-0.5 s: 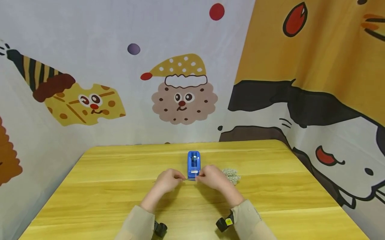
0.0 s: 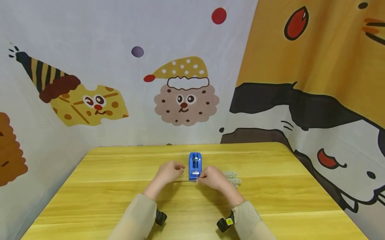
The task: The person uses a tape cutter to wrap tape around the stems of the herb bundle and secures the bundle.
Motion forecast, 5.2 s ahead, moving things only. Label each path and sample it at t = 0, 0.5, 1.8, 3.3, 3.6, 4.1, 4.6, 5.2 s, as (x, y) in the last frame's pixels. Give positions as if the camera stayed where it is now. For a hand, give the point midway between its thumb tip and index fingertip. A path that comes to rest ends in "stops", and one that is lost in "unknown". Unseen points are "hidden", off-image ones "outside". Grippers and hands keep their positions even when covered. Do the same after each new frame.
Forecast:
left hand: (186, 170) (193, 158) (194, 158) (185, 180) stops

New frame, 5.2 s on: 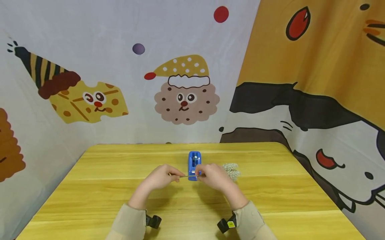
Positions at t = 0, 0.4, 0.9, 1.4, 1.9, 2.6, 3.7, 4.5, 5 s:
dried herb bundle with pale flowers: (229, 171) (228, 171) (229, 172) (230, 172) (230, 172) (230, 173) (234, 175) (239, 184) (240, 187)
left hand: (183, 178) (183, 178) (182, 178) (183, 178) (183, 178) (184, 180) (186, 180) (189, 189) (187, 193)
right hand: (198, 179) (197, 179) (197, 177) (197, 175) (197, 176) (198, 179) (200, 180) (206, 189) (206, 192)

